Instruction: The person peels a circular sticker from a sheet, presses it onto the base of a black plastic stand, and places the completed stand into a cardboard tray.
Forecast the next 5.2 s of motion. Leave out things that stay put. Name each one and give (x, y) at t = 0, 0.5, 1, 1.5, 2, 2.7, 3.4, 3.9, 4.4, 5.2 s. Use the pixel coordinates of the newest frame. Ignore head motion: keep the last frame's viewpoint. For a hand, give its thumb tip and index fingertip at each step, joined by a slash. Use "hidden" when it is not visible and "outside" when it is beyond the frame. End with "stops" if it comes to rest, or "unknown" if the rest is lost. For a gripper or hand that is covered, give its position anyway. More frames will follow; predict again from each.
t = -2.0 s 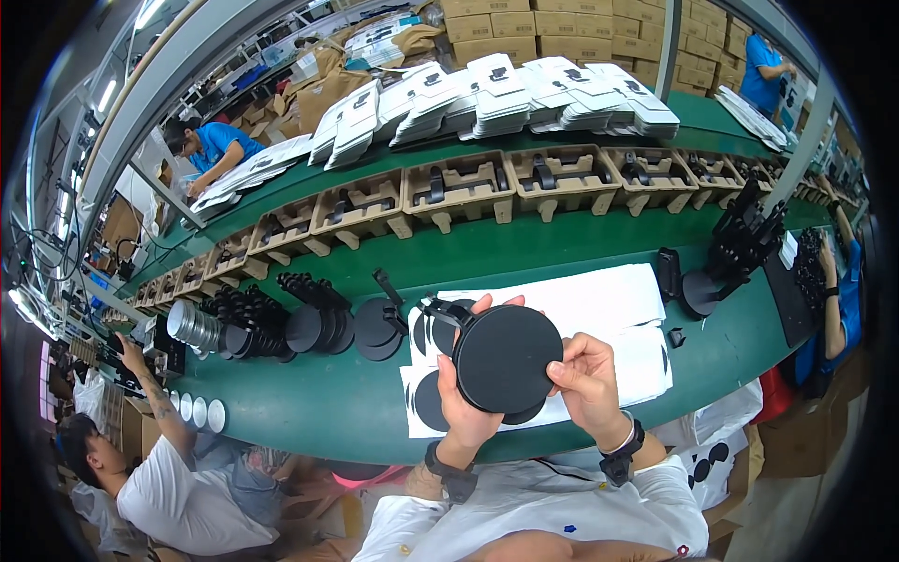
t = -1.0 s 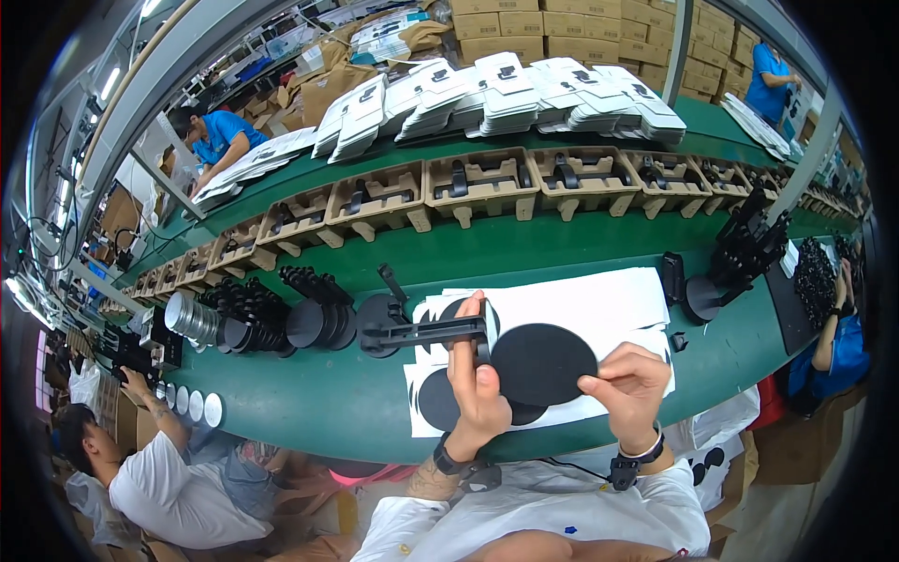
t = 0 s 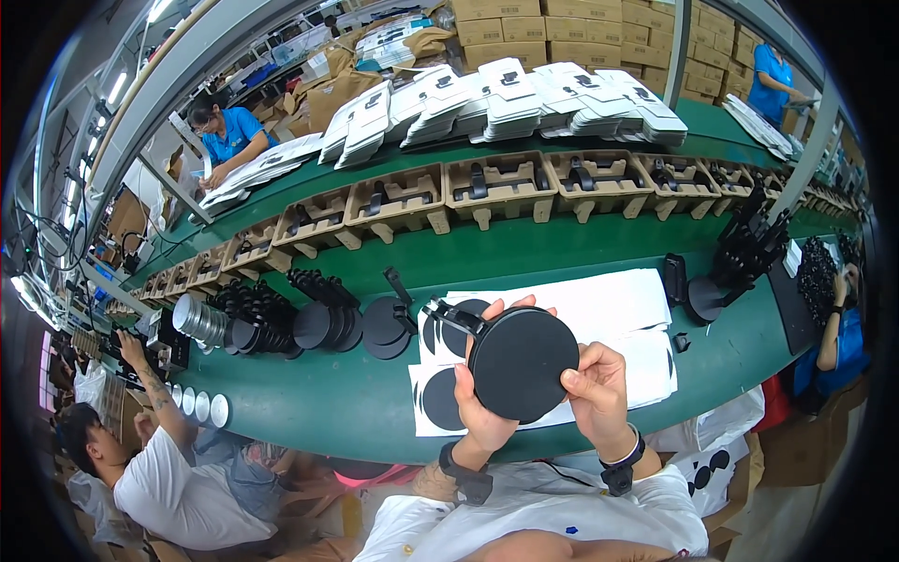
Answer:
black plastic stand: (503, 351) (558, 347) (512, 351) (470, 345) (468, 336) (448, 344) (425, 206) (462, 184) (467, 194) (467, 194)
round black sticker: (525, 364) (548, 363) (520, 367) (470, 361) (462, 343) hidden hidden hidden hidden hidden
left hand: (445, 365)/(500, 299) (518, 381)/(530, 298) (501, 396)/(505, 309) (421, 382)/(444, 306) (407, 344)/(440, 293) (438, 362)/(427, 331) (395, 314)/(378, 289) (422, 351)/(400, 307) (418, 348)/(397, 308) (416, 355)/(415, 301)
right hand: (566, 373)/(578, 374) (582, 372)/(594, 372) (551, 369)/(564, 367) (507, 353)/(524, 365) (511, 324)/(512, 316) (510, 362)/(505, 342) (480, 192)/(477, 177) (506, 168)/(507, 165) (494, 212)/(515, 199) (466, 325)/(451, 315)

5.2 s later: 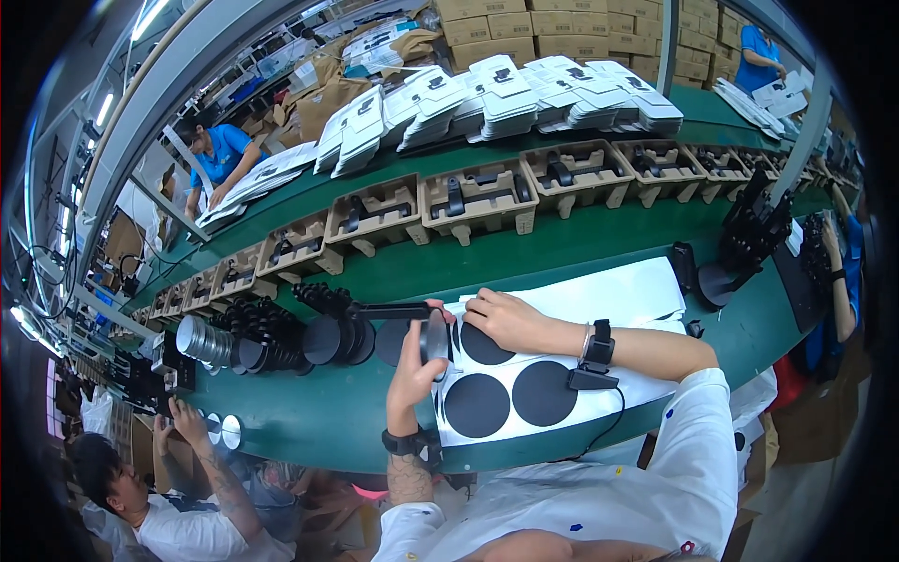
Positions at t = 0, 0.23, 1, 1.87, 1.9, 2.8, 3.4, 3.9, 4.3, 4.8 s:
black plastic stand: (421, 326) (432, 325) (437, 326) (446, 329) (446, 329) (471, 366) (471, 370) (458, 374) (433, 365) (429, 346)
round black sticker: (485, 341) (485, 341) (500, 353) (528, 353) (533, 355) (490, 389) (477, 393) (432, 413) (404, 393) (359, 371)
white sticker backing sheet: (576, 303) (576, 303) (589, 315) (574, 322) (571, 319) (599, 347) stops
left hand: (441, 362)/(434, 307) (444, 366)/(439, 318) (444, 365)/(448, 320) (447, 374)/(458, 335) (445, 372)/(455, 333) (412, 391)/(487, 299) (412, 395)/(489, 305) (462, 414)/(481, 314) (443, 408)/(453, 311) (403, 372)/(422, 293)
right hand: (487, 328)/(471, 318) (482, 328)/(465, 318) (485, 326)/(472, 323) (563, 355)/(565, 348) (569, 353)/(573, 346) (548, 385)/(564, 382) (541, 392)/(557, 389) (526, 394)/(541, 390) (510, 361)/(530, 358) (472, 384)/(456, 371)

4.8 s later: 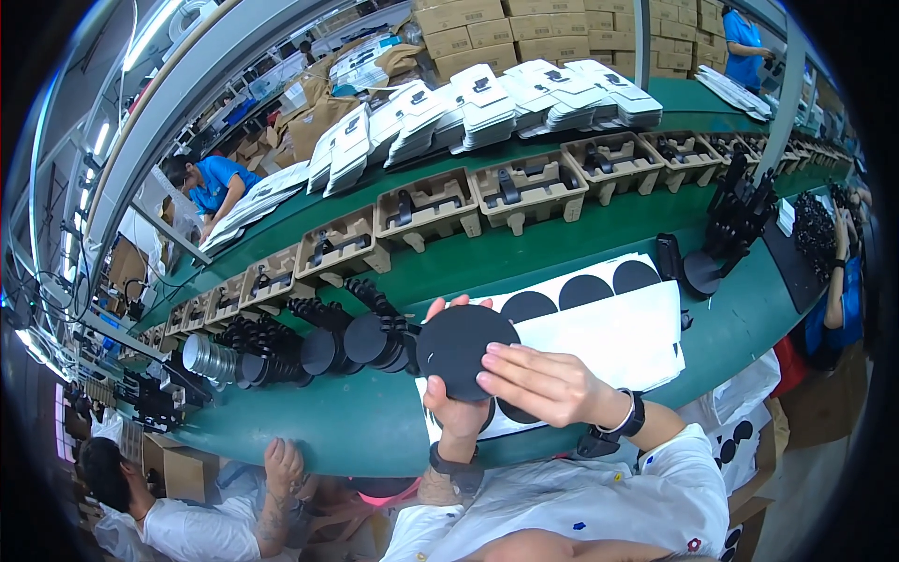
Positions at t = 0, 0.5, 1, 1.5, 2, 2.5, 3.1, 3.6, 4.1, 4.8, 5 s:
black plastic stand: (461, 350) (448, 179) (477, 198) (490, 196) (490, 196) (490, 196) hidden hidden hidden hidden hidden
black plastic stand: (369, 336) (369, 336) (369, 336) (436, 315) (434, 325) (403, 393) (528, 354) (524, 360) (646, 335) (623, 352) (617, 356)
round black sticker: (517, 410) (517, 410) (517, 410) (517, 410) (517, 410) (517, 410) (517, 410) (630, 334) (647, 346) (650, 353) (642, 360)
white sticker backing sheet: (593, 341) (593, 341) (593, 341) (613, 320) (784, 326) hidden hidden hidden hidden hidden hidden
left hand: (437, 377)/(447, 299) (416, 324)/(407, 295) (399, 340)/(370, 321) (419, 344)/(391, 313) (392, 342)/(362, 326) (391, 424)/(354, 408) (485, 405)/(473, 363) (468, 403)/(474, 355) (514, 369)/(552, 312) unknown
right hand: (503, 385)/(489, 372) (477, 171)/(474, 158) (503, 197)/(507, 187) (598, 325)/(625, 260) (770, 360)/(783, 356) (759, 355)/(767, 354) (554, 397)/(536, 382) (623, 356)/(626, 349) (617, 371)/(624, 363) (621, 372)/(630, 368) (619, 374)/(628, 370)

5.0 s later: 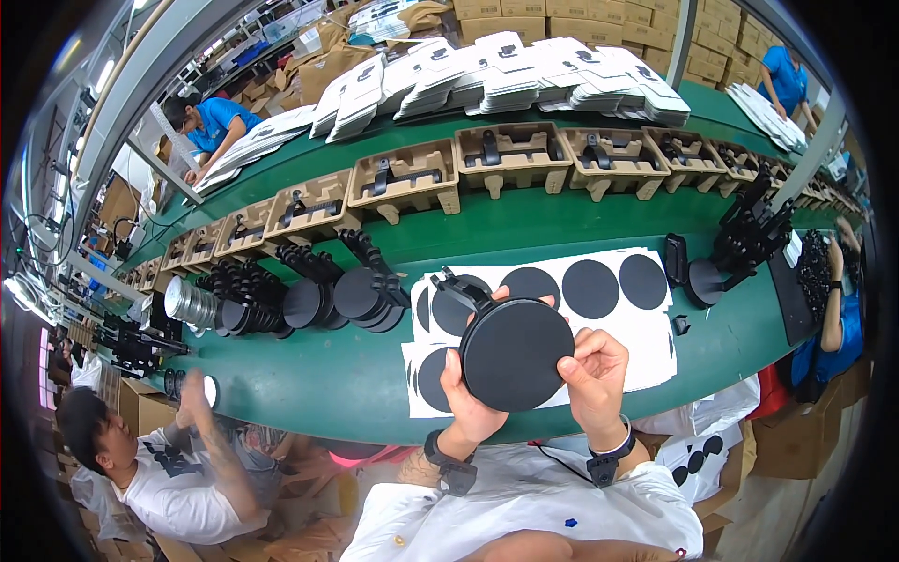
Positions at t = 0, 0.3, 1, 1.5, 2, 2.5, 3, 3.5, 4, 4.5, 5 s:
black plastic stand: (499, 340) (493, 340) (455, 339) (443, 328) (475, 211) (458, 146) (430, 173) (430, 173) hidden hidden hidden
black plastic stand: (360, 291) (360, 291) (360, 291) (360, 291) (360, 291) (360, 291) (342, 296) (331, 353) (379, 348) (383, 345) (360, 353)
round black sticker: (518, 354) (514, 354) (483, 350) (454, 333) hidden hidden hidden hidden hidden hidden hidden
round black sticker: (433, 379) (433, 379) (433, 379) (433, 379) (433, 379) (433, 379) (433, 379) (433, 379) (433, 379) (481, 397) (440, 362)
left hand: (439, 343)/(502, 287) (438, 350)/(502, 288) (461, 381)/(467, 293) (411, 349)/(443, 282) (440, 341)/(456, 325) (377, 307)/(346, 279) (369, 311)/(335, 284) (374, 362)/(336, 327) (427, 360)/(380, 327) (435, 364)/(392, 322) (344, 364)/(416, 308)
right hand: (562, 363)/(574, 360) (555, 363)/(568, 361) (518, 350)/(542, 353) (478, 379)/(475, 357) (532, 215)/(531, 196) (483, 141)/(485, 115) (482, 191)/(492, 160) (443, 372)/(418, 357) (453, 374)/(435, 364) (503, 371)/(511, 365) (494, 356)/(509, 345)

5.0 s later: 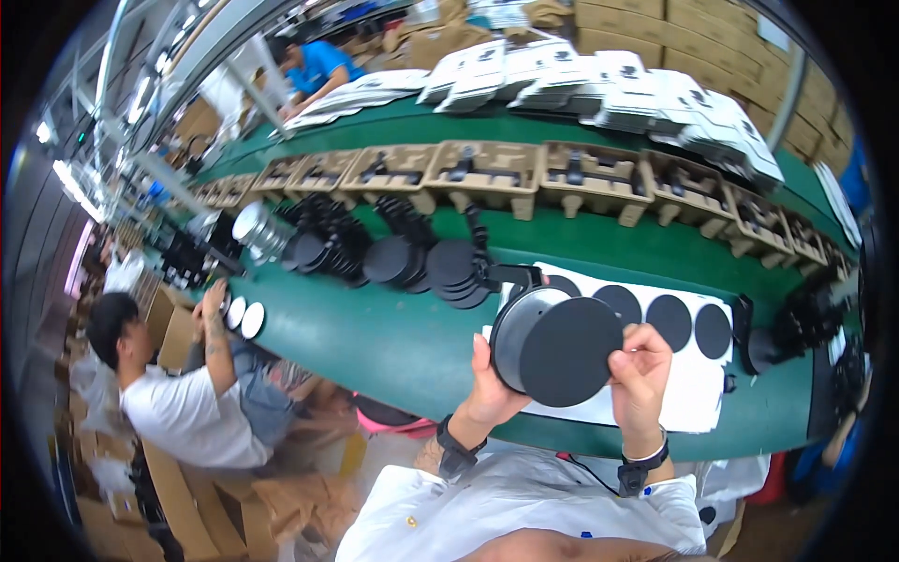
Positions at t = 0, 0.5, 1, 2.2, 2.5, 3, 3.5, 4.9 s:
black plastic stand: (520, 326) (641, 297) (616, 301) (549, 384) (579, 364) (595, 380) (610, 300) hidden
left hand: (473, 334)/(544, 296) (499, 321)/(569, 279) (517, 354)/(565, 275) (576, 381)/(576, 321) (583, 364)/(580, 358) (600, 382)/(595, 350) (530, 323)/(518, 301) (590, 343)/(583, 312)
right hand: (614, 357)/(627, 350) (611, 352)/(620, 348) (596, 353)/(610, 350) (625, 367)/(635, 357) (629, 355)/(645, 332) (628, 368)/(642, 336) (660, 298)/(666, 275) (659, 413)/(678, 354)

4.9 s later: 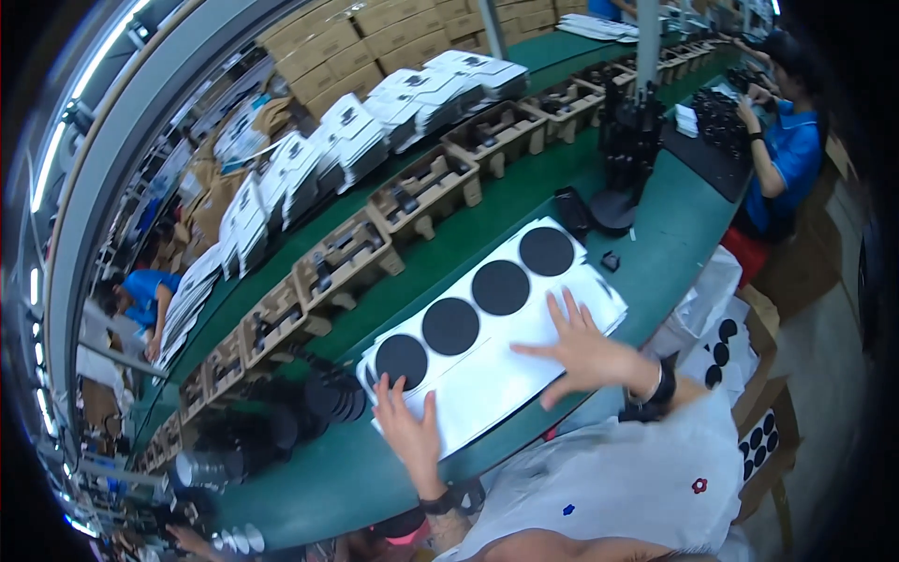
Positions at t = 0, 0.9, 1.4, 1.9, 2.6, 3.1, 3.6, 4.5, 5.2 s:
black plastic stand: hidden (334, 382) (293, 410) (418, 440) (416, 406) (419, 406) (420, 414) (392, 433) (362, 434)
round black sticker: hidden (555, 331) (555, 331) (594, 319) (478, 381) (484, 377) (477, 388) (439, 417) (405, 409)
white sticker backing sheet: (499, 368) (709, 287) hidden hidden hidden hidden hidden hidden hidden
left hand: (432, 397)/(407, 381) (351, 394)/(314, 369) (306, 410)/(277, 397) (405, 464)/(401, 414) (370, 430)/(403, 361) (380, 433)/(408, 362) (427, 446)/(413, 372) (369, 470)/(379, 401) (336, 461)/(339, 398)
right hand: (535, 398)/(510, 341) (686, 285)/(691, 281) (567, 315)/(552, 308) (575, 320)/(573, 307) (473, 403)/(487, 393) (478, 399)/(491, 390) (470, 405)/(486, 395) (417, 413)/(439, 425) (397, 429)/(406, 416)

